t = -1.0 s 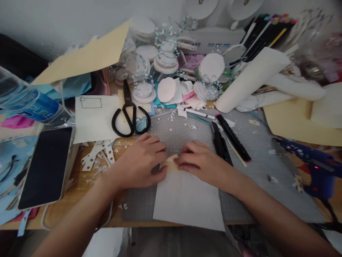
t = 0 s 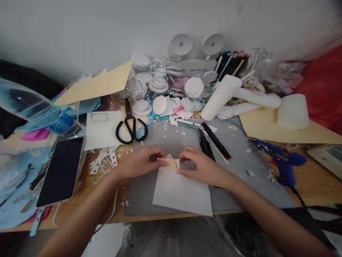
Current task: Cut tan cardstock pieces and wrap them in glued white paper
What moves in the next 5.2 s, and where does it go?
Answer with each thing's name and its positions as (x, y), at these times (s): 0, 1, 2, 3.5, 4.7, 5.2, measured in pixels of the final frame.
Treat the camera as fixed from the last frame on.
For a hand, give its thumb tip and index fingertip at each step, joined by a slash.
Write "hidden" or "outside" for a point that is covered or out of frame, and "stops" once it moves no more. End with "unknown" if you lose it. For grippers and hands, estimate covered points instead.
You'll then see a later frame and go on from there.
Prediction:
white paper sheet: (182, 191) (179, 179) (171, 171) (167, 175) (181, 193) (182, 191)
small tan cardstock piece: (168, 163) (161, 142) (167, 141) stops
black utility knife: (207, 152) (207, 152) (207, 152) (207, 152) (209, 158) (236, 167)
left hand: (166, 163)/(164, 163) (156, 135)/(159, 142) (167, 158)/(168, 157) (170, 155)/(168, 160) (168, 163)/(173, 155) (170, 172)/(179, 160)
right hand: (178, 170)/(178, 163) (181, 166)/(184, 170) (176, 163)/(181, 160) (176, 166)/(174, 165) (209, 165)/(213, 156) (247, 170)/(230, 159)

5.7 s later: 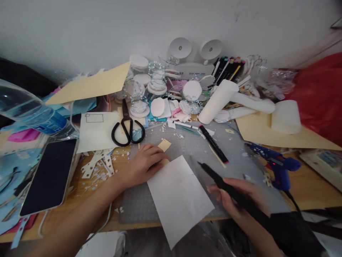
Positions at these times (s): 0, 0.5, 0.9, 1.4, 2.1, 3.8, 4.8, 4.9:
white paper sheet: (180, 199) (177, 202) (182, 202) (180, 186) stops
small tan cardstock piece: (165, 161) (156, 148) stops
black utility knife: (238, 198) (211, 199) (239, 185) (239, 171) (219, 184) stops
left hand: (163, 164)/(170, 160) (158, 152)/(159, 150) (173, 193)/(181, 178) (168, 171)/(171, 164) (167, 168)/(171, 163) stops
right hand: (217, 193)/(224, 181) (198, 195)/(198, 184) (226, 180)/(228, 163) (205, 149)/(214, 138) (180, 162)/(183, 157) (179, 164)/(182, 159) (183, 166)/(183, 163) (183, 168)/(183, 166)

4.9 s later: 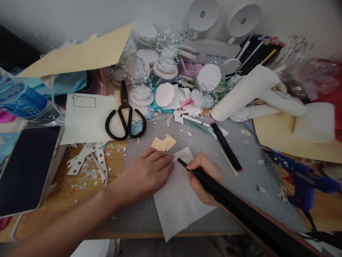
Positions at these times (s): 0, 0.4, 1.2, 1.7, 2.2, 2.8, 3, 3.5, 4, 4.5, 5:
white paper sheet: (183, 194) (188, 200) (184, 203) stops
black utility knife: (238, 208) (262, 194) (247, 210) (237, 210) (236, 209) (238, 210) (241, 209) (237, 210) (237, 210) (241, 210) (238, 208)
left hand: (170, 172)/(173, 166) (172, 180)/(176, 180) (180, 178)/(187, 154) (180, 178)/(186, 152) (179, 178)/(187, 151) (178, 177)/(186, 152) (179, 180)/(186, 149) (179, 177)/(186, 154) unknown
right hand: (190, 175)/(191, 173) (211, 159)/(219, 159) (194, 178)/(197, 175) (188, 178)/(190, 172) (188, 178)/(190, 175) (192, 181)/(192, 177) (195, 178)/(197, 175) (189, 176)/(191, 173) (190, 178)/(192, 174) (191, 180)/(194, 179) (190, 177)/(192, 175)

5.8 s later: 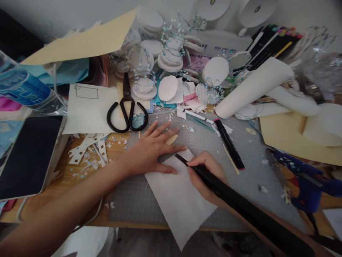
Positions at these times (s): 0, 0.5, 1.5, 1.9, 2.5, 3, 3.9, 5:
white paper sheet: (181, 197) (181, 198) (186, 201) (184, 221) (172, 211) (174, 214) (168, 215) (172, 207)
black utility knife: (238, 203) (238, 204) (213, 163) (212, 152) stops
left hand: (177, 173)/(187, 149) (177, 173)/(187, 149) (163, 181)/(166, 165) (174, 210)/(178, 194) (176, 178)/(171, 181) (178, 185)/(177, 190) (177, 188)/(176, 194) (176, 184)/(170, 185)
right hand: (190, 172)/(191, 168) (190, 172)/(193, 170) (220, 143)/(204, 136) (189, 181)/(181, 161) (187, 177)/(185, 178) (181, 191)/(188, 194) (181, 190)/(201, 204) (182, 174)/(192, 187)

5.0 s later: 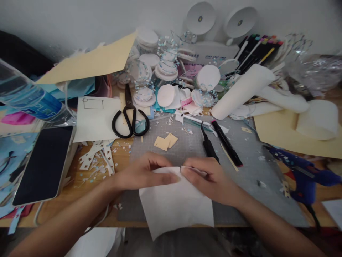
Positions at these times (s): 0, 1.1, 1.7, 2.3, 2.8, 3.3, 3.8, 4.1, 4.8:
white paper sheet: (176, 201) (174, 201) (172, 203) (172, 198) (176, 191) (171, 197) (172, 198) (174, 200) (170, 207)
black utility knife: (211, 151) (211, 151) (211, 151) (211, 151) (221, 138) (230, 155) stops
left hand: (178, 180)/(173, 182) (178, 177)/(174, 183) (177, 176)/(173, 185) (179, 176)/(172, 181) (177, 171)/(174, 176) (176, 171)/(171, 176) (177, 172)/(170, 180) stops
right hand: (183, 171)/(193, 183) (181, 180)/(190, 182) (182, 181)/(183, 183) (181, 173)/(185, 177) (195, 146)/(196, 157) (180, 178)/(185, 175) (179, 174)/(184, 175) (178, 174)/(183, 177) (181, 180)/(184, 181)

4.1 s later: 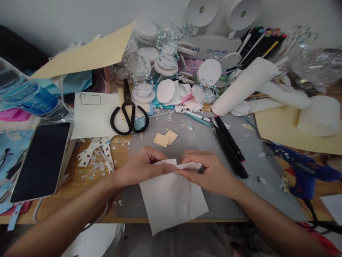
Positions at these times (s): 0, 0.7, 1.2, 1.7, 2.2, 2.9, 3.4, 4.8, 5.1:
white paper sheet: (174, 197) (169, 204) (173, 201) (170, 198) (172, 195) (176, 198) (178, 203) (181, 193) (184, 197)
left hand: (177, 168)/(169, 178) (176, 168)/(169, 179) (178, 177)/(169, 181) (174, 178)/(167, 181) (176, 181)/(166, 182) (178, 183)/(168, 182) (177, 177)/(171, 176) stops
right hand: (178, 171)/(183, 174) (181, 177)/(183, 178) (180, 176)/(183, 175) (179, 180)/(184, 178) (179, 179)/(185, 180) (180, 180)/(181, 183) (184, 182)/(181, 179) (180, 168)/(179, 170) (181, 171)/(181, 172)

